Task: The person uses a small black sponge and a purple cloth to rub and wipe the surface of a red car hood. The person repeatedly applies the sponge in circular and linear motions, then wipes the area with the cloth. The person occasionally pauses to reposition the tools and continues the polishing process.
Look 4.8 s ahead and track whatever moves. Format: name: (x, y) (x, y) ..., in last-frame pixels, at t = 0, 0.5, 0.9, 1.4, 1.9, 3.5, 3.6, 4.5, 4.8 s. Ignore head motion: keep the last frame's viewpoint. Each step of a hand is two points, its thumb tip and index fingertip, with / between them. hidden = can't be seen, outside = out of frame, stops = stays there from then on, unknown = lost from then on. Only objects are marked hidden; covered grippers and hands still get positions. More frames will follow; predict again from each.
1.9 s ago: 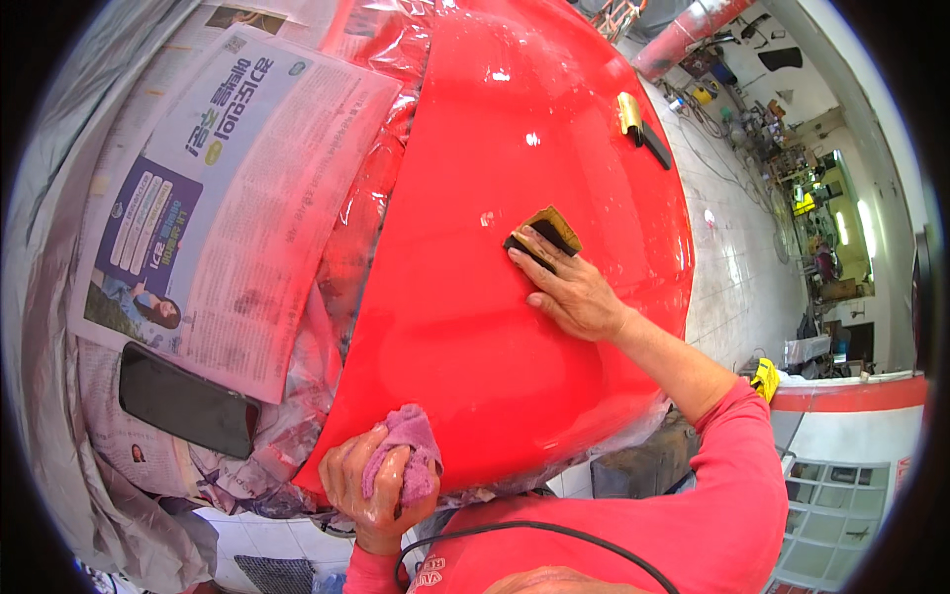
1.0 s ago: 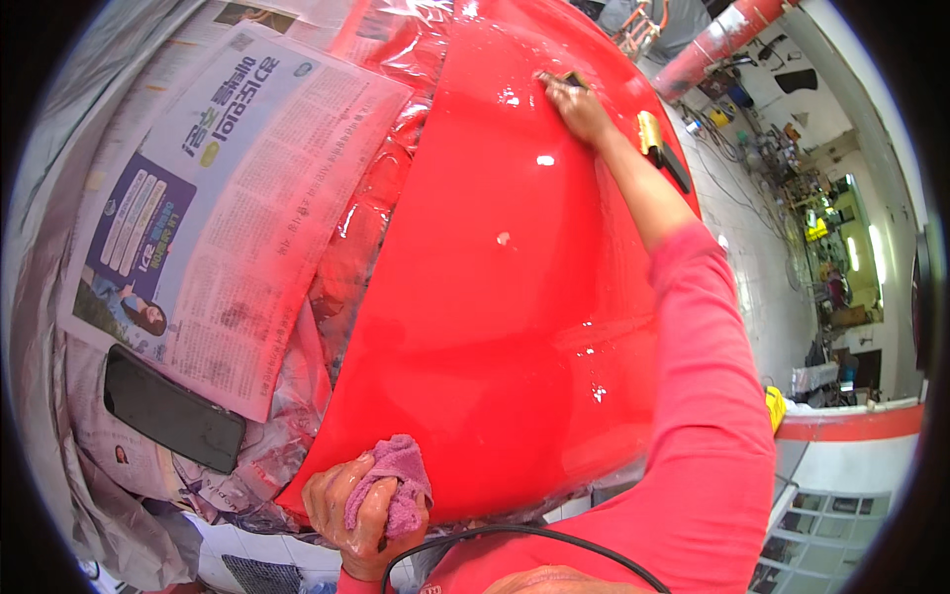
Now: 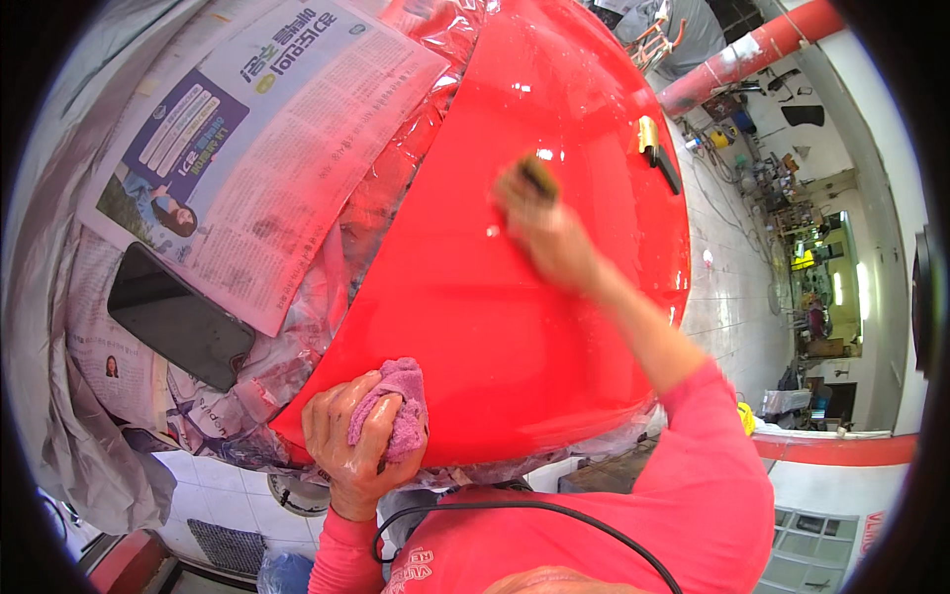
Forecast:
black sponge block with yellow sandpaper: (531, 181) (557, 66) (547, 158) (553, 237) (564, 92) (567, 239) (569, 222) (537, 74) (540, 141)
left hand: (407, 422)/(391, 399) (411, 434)/(395, 412) (410, 432)/(395, 410) (407, 424)/(392, 402) (406, 423)/(390, 403) (399, 431)/(390, 409) (398, 434)/(390, 412) (402, 438)/(389, 419) (401, 423)/(388, 402)
right hand: (513, 212)/(496, 183) (530, 83)/(525, 72) (541, 189)/(525, 166) (536, 268)/(522, 227) (556, 120)/(551, 93) (555, 277)/(539, 239) (556, 272)/(539, 234) (540, 78)/(530, 60) (534, 170)/(522, 134)

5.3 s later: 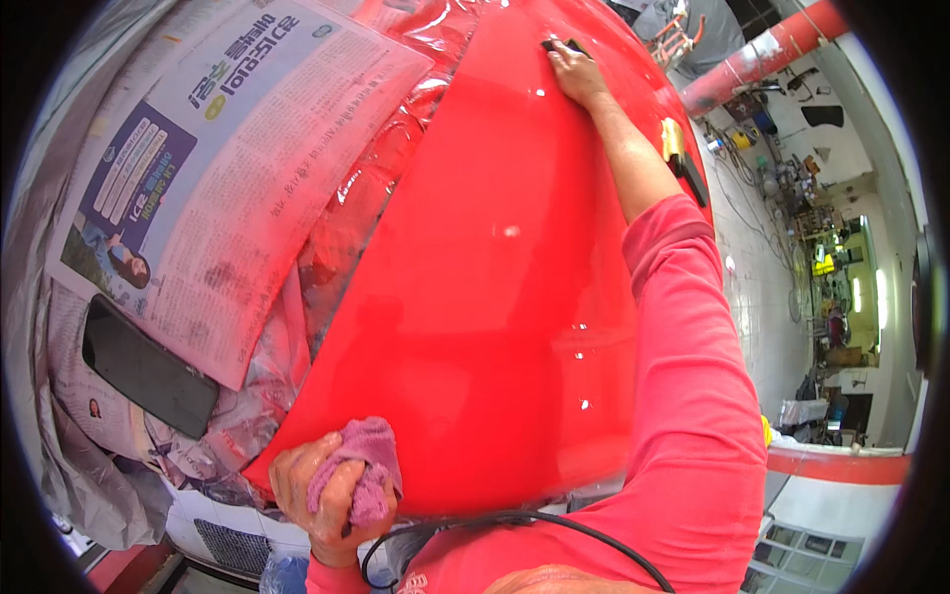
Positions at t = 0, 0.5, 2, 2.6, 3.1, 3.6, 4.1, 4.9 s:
black sponge block with yellow sandpaper: (564, 49) (519, 121) (506, 36) (439, 172) (504, 263) (603, 420) (286, 372) (355, 183)
purple cloth: (361, 466) (364, 460) (376, 466) (378, 454) (375, 444) (480, 425) (451, 404) (656, 240)
left hand: (380, 476)/(355, 465) (378, 473)/(358, 457) (395, 482)/(373, 461) (396, 471)/(371, 449) (396, 458)/(372, 437) (497, 411)/(459, 307) (277, 378)/(255, 334) (450, 240)/(387, 164)
right hand: (544, 61)/(543, 46) (522, 150)/(501, 119) (502, 43)/(497, 25) (447, 209)/(426, 168) (504, 289)/(531, 183) (593, 418)/(721, 346) (400, 460)/(428, 356) (628, 240)/(647, 226)

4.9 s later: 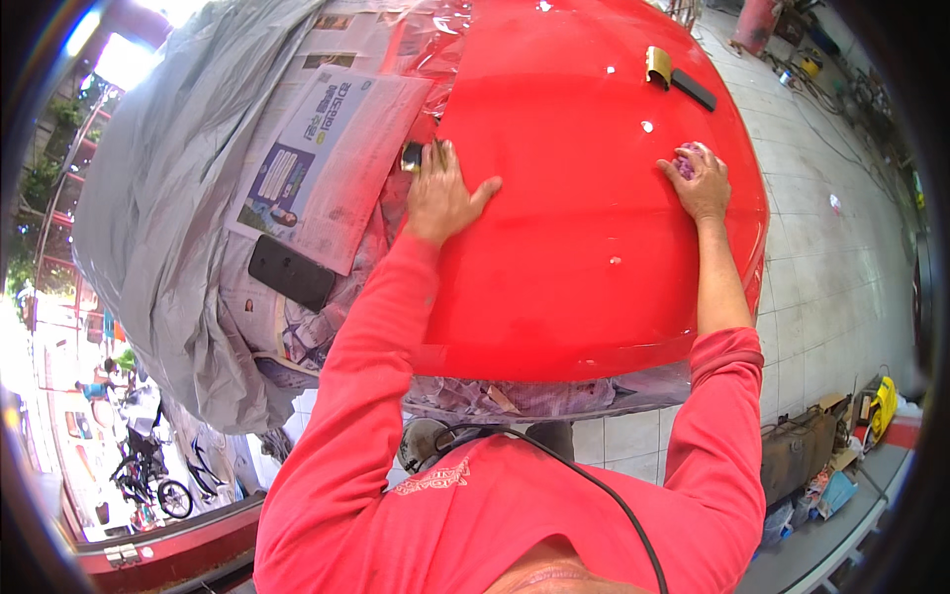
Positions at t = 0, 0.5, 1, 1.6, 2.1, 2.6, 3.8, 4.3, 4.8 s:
black sponge block with yellow sandpaper: (423, 157) (429, 150) (441, 131) (442, 168) (431, 162) (466, 116) (524, 91) (516, 44) (522, 59)
purple cloth: (689, 162) (691, 160) (709, 167) (726, 175) (729, 173) (733, 175) (733, 172) (724, 166) (724, 169)
left hand: (494, 183)/(442, 143) (498, 177)/(451, 136) (500, 157)/(464, 117) (485, 220)/(470, 160) (481, 199)/(460, 144) (498, 163)/(488, 114) (536, 126)/(545, 93) (530, 59)/(525, 52) (521, 90)/(536, 80)
right hand: (657, 165)/(681, 153) (663, 164)/(682, 152) (687, 168)/(699, 158) (707, 171)/(718, 165) (714, 170)/(722, 164) (717, 172)/(725, 165) (715, 171)/(721, 164) (708, 168)/(713, 161) (707, 169)/(713, 163)

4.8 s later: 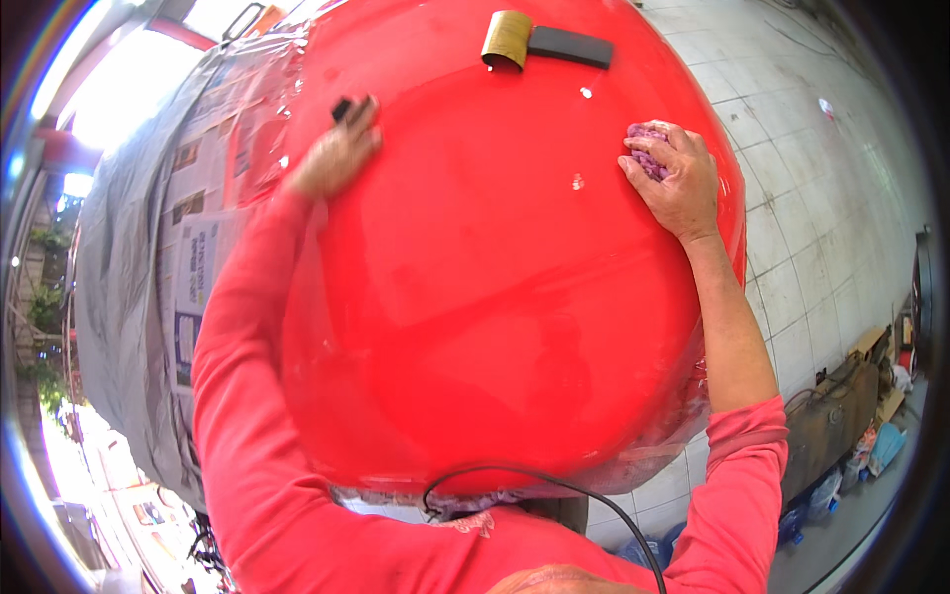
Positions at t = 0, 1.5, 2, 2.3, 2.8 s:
black sponge block with yellow sandpaper: (350, 113) (383, 139) (326, 103) (339, 300) (296, 202)
left hand: (364, 149)/(379, 127) (411, 179)/(406, 132) (348, 128)/(356, 109) (364, 361)/(364, 299) (344, 221)/(328, 184)
right hand: (622, 161)/(632, 145) (634, 158)/(643, 142) (623, 154)/(629, 137) (639, 157)/(646, 141) (645, 156)/(652, 139)

